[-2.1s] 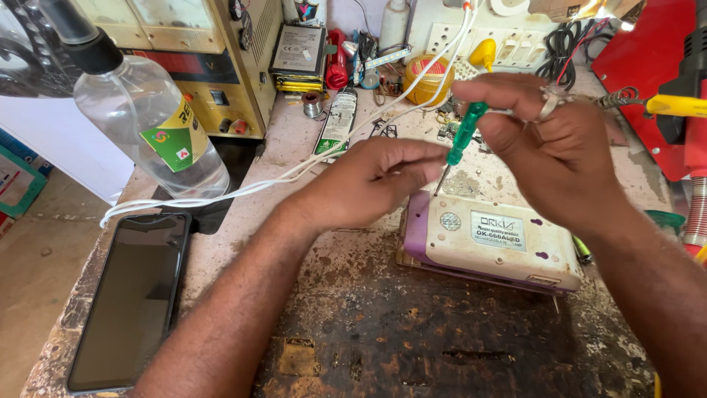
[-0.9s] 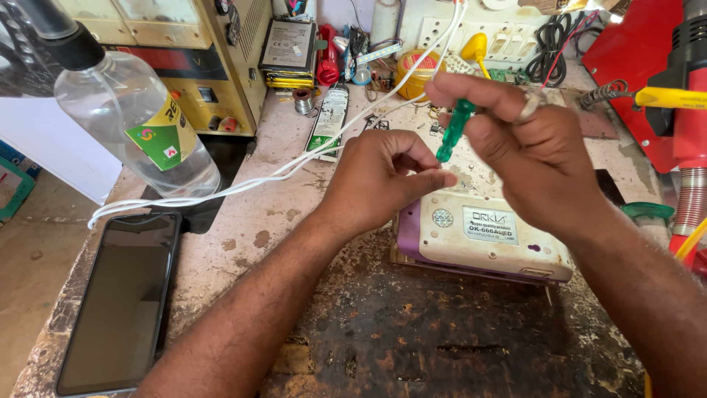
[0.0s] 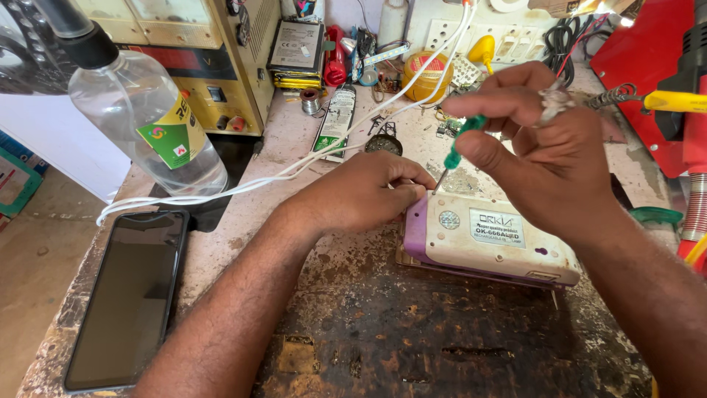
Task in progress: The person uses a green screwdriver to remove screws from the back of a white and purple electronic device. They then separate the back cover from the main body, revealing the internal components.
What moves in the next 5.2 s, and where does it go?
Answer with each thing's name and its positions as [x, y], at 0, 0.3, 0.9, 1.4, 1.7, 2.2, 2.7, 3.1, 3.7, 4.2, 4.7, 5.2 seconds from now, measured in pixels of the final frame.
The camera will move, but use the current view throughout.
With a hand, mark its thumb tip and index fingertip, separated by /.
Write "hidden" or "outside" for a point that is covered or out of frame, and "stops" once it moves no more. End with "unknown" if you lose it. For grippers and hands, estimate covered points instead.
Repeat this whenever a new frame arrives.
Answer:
green screwdriver: [456, 153] [459, 160] [458, 153] [468, 138] [465, 184] [461, 201] [443, 232] [460, 202] [457, 203] [452, 182] [456, 189] [455, 190]
white and purple rechargeable lamp: [489, 239] [490, 237] [491, 237] [490, 236] [492, 238] [493, 238] [456, 240] [493, 238] [493, 237] [489, 232] stops
left hand: [424, 194]/[433, 190] [422, 194]/[435, 189] [428, 194]/[438, 187] [430, 200]/[439, 186] [420, 275]/[443, 184] [417, 271]/[443, 182] [420, 269]/[446, 206] [418, 268]/[441, 202] [417, 268]/[442, 183] [421, 252]/[437, 170] [422, 261]/[435, 174] [423, 260]/[433, 172]
right hand: [471, 147]/[458, 114] [467, 140]/[463, 121] [465, 144]/[455, 108] [473, 130]/[468, 75] [477, 184]/[472, 143] [467, 197]/[470, 158] [503, 167]/[482, 219] [468, 192]/[448, 169] [469, 199]/[456, 170] [481, 177]/[463, 147] [473, 184]/[461, 142] [461, 189]/[450, 140]

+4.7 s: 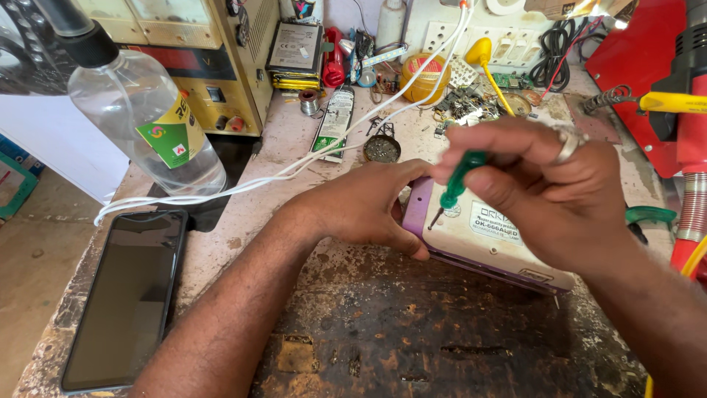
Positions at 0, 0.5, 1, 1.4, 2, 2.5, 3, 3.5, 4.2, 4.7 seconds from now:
green screwdriver: [454, 189] [453, 190] [447, 185] [461, 195] [456, 189] [459, 188] [488, 148] [466, 151] [446, 160] [456, 156]
left hand: [420, 261]/[433, 175] [421, 260]/[431, 173] [421, 262]/[428, 179] [423, 268]/[432, 175] [415, 261]/[429, 171] [420, 264]/[432, 177] [420, 264]/[433, 176] [422, 265]/[436, 180] [423, 264]/[433, 178] [443, 178]/[458, 161]
right hand: [471, 183]/[459, 142] [459, 189]/[448, 140] [444, 209]/[451, 141] [475, 187]/[471, 149] [450, 207]/[457, 127] [452, 209]/[462, 134] [481, 167]/[524, 84] [449, 173]/[486, 90] [447, 137]/[435, 114] [476, 128]/[471, 98]

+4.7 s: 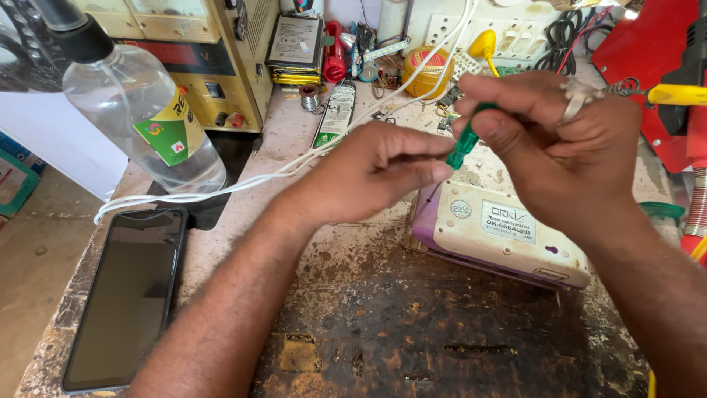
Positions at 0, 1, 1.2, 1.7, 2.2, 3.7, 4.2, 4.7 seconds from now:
green screwdriver: [460, 151] [466, 154] [460, 147] [460, 152] [463, 151] [463, 154] [577, 115] [561, 168]
left hand: [446, 175]/[462, 157] [460, 188]/[446, 180] [449, 184]/[446, 174] [452, 189]/[441, 183] [455, 188]/[444, 182] [424, 202]/[434, 194] [429, 195]/[420, 189] [410, 167]/[406, 167]
right hand: [480, 123]/[475, 92] [480, 120]/[478, 94] [489, 127]/[474, 92] [491, 137]/[480, 88] [479, 131]/[472, 94] [475, 148]/[474, 106] [593, 86]/[604, 45] [505, 210]/[505, 160]

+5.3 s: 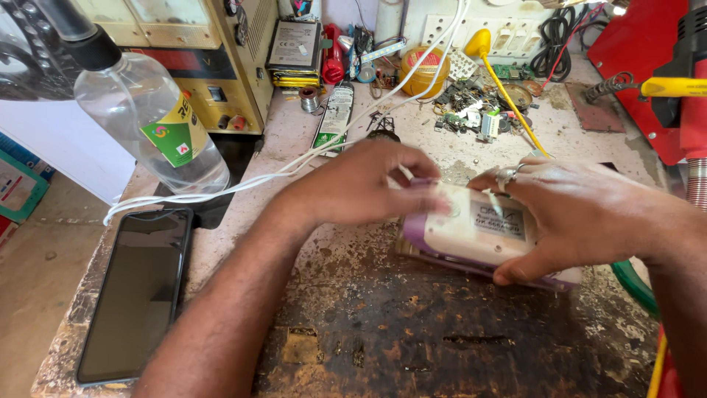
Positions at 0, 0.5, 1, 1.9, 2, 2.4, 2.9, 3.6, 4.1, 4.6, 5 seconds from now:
green screwdriver: [503, 192] [516, 204] [525, 173] [521, 160] [520, 161] [512, 159] [532, 162] [560, 167] [511, 188] [501, 189] [492, 185]
white and purple rechargeable lamp: [489, 232] [480, 253] [470, 222] [453, 195] [453, 196] [450, 194] [450, 198] [448, 146] [416, 80] [405, 78] [410, 77]
left hand: [435, 208]/[428, 176] [402, 269]/[389, 233] [409, 192]/[384, 208] [420, 177]/[397, 183] [420, 180]/[393, 188] [427, 256]/[421, 146] [417, 244]/[425, 163] [426, 216]/[407, 132] [419, 136]/[374, 85] [415, 121]/[373, 89] [418, 119]/[377, 84]
right hand: [499, 283]/[509, 206] [496, 278]/[454, 199] [498, 194]/[496, 193] [482, 174]/[472, 166] [477, 173]/[470, 168] [473, 170]/[469, 159] [538, 97]/[507, 118] [518, 205]/[521, 189] [485, 220]/[491, 213] [477, 215]/[474, 205] [408, 245]/[400, 227]

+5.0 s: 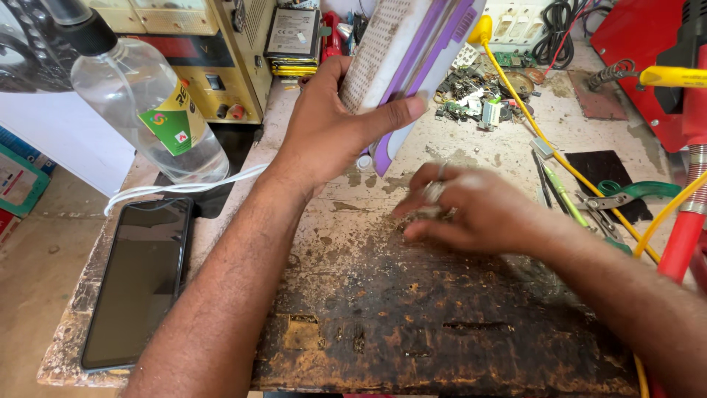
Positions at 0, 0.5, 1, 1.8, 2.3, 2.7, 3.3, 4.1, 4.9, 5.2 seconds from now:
green screwdriver: [493, 175] [483, 170] [472, 165] [536, 114] [587, 88] [559, 106] [484, 153] [506, 142] [515, 159] [497, 169]
white and purple rechargeable lamp: [410, 64] [424, 69] [428, 87] [444, 122] [457, 179] [457, 111] [430, 96] [431, 125] [407, 110] [404, 109]
left hand: [418, 107]/[377, 73] [428, 120]/[386, 72] [429, 139]/[382, 88] [426, 191]/[398, 116] [427, 229]/[430, 142] [434, 184]/[416, 105] [384, 111]/[417, 114] [370, 96]/[445, 106] [346, 88]/[418, 92] [345, 89]/[415, 93]
right hand: [408, 235]/[401, 218] [412, 179]/[415, 173] [444, 180]/[447, 171] [516, 128]/[507, 107] [554, 75]/[553, 72] [513, 107]/[516, 98] [448, 167]/[453, 154] [454, 164]/[465, 107] [516, 165]/[530, 128] [483, 181]/[501, 145]

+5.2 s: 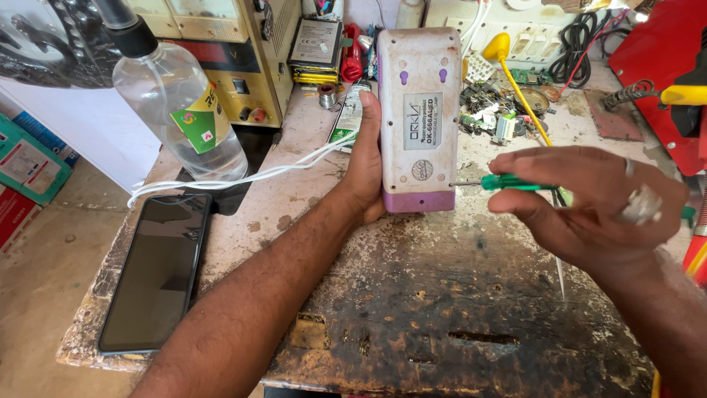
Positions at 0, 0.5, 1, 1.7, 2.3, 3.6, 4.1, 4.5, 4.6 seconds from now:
green screwdriver: [508, 182] [495, 187] [474, 193] [474, 195] [541, 141] [517, 156] [519, 158] [483, 165] [483, 167]
white and purple rechargeable lamp: [419, 119] [418, 118] [417, 120] [417, 120] [430, 129] [435, 134] [443, 138] stops
left hand: [362, 98]/[430, 105] [359, 95]/[427, 101] [358, 97]/[427, 100] [359, 99]/[429, 103] [375, 101]/[435, 104] [382, 103]/[444, 111] [389, 108]/[446, 114] [398, 107]/[454, 114] [398, 106]/[453, 115]
right hand: [494, 194]/[513, 159] [516, 201]/[503, 185] [503, 222]/[496, 208] [473, 236]/[471, 206] [554, 165]/[596, 127] [529, 179]/[527, 174] [551, 185]/[585, 155] [517, 195]/[536, 178] [516, 200]/[533, 181]

